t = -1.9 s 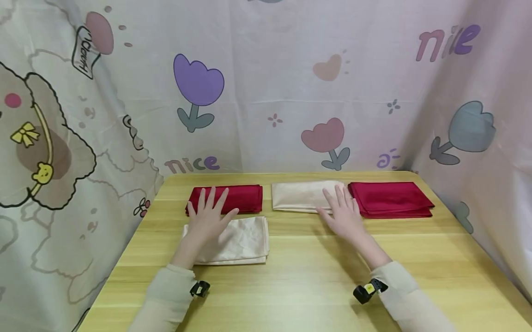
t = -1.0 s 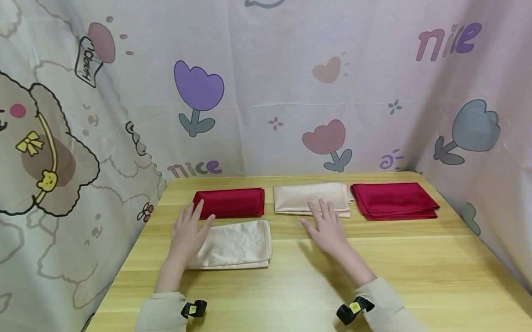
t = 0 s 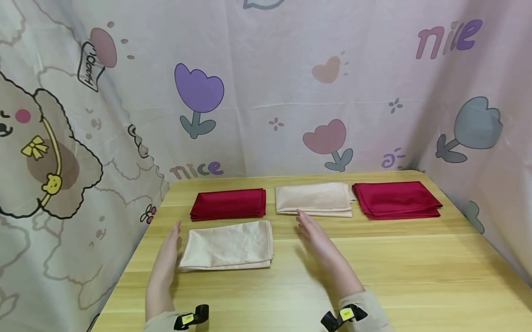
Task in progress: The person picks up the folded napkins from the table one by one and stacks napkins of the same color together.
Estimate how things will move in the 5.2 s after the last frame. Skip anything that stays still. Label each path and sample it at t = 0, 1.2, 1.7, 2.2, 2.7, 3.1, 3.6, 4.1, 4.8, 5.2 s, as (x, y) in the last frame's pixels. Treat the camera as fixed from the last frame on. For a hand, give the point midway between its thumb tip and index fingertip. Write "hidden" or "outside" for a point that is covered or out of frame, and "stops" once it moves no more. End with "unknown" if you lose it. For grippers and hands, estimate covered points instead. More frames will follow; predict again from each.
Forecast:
left hand: (168, 225) (162, 233) (167, 233) (172, 233) (173, 233) (174, 234) (177, 234) (195, 237) stops
right hand: (295, 214) (285, 225) (284, 226) (280, 226) (274, 226) (272, 225) (260, 226) (246, 245) stops

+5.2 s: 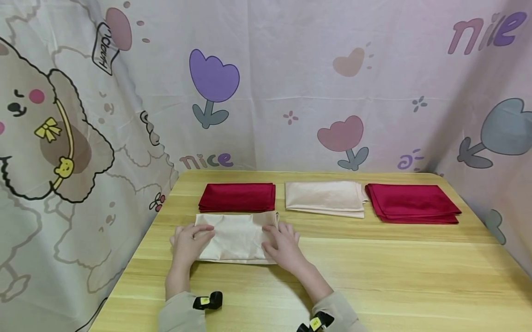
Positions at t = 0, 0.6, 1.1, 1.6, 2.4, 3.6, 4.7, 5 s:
folded cream napkin: (237, 238) (240, 236) (244, 231) (251, 228) (267, 226) (290, 231) (301, 221) (305, 216)
left hand: (206, 232) (208, 230) (213, 228) (219, 227) (234, 228) (256, 232) (267, 221) (270, 215)
right hand: (257, 238) (260, 235) (265, 230) (272, 226) (288, 225) (312, 232) (324, 224) (327, 218)

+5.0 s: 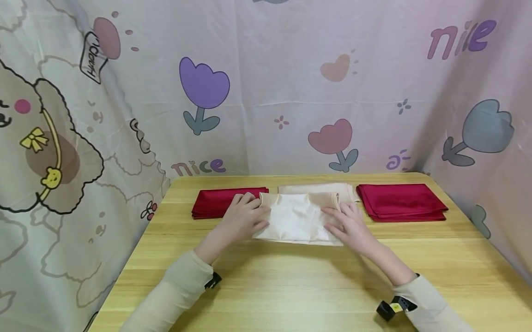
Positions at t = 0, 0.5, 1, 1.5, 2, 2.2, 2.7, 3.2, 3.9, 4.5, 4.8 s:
folded cream napkin: (298, 218) (304, 211) (309, 203) (312, 200) (313, 198) stops
left hand: (264, 218) (269, 211) (275, 203) (279, 201) (282, 198) (283, 198) (285, 196) stops
right hand: (320, 220) (326, 213) (331, 204) (334, 201) (335, 198) (335, 197) (336, 194) stops

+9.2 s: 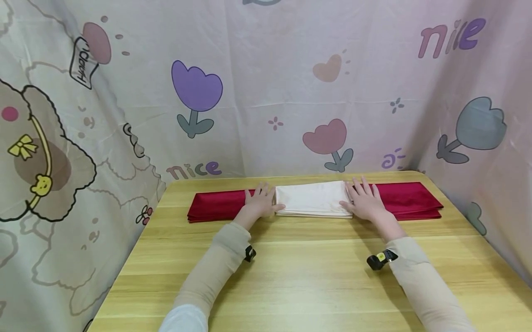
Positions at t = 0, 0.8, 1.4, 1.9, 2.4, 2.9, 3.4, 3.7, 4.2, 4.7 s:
right hand: (340, 194) (349, 195) (341, 194) (332, 195) (322, 194) (311, 192) (298, 190) (289, 191) (278, 195) (271, 197)

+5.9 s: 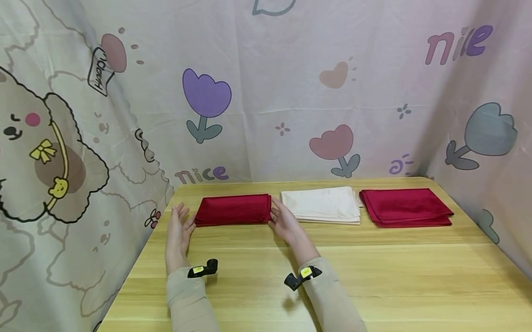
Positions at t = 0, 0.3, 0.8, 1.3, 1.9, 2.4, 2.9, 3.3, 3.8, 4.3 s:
left hand: (169, 206) (170, 207) (180, 204) (187, 202) (194, 204) (206, 209) stops
right hand: (268, 201) (264, 199) (259, 199) (255, 200) (253, 199) (246, 209) (247, 211) (246, 212) (249, 210) (250, 206)

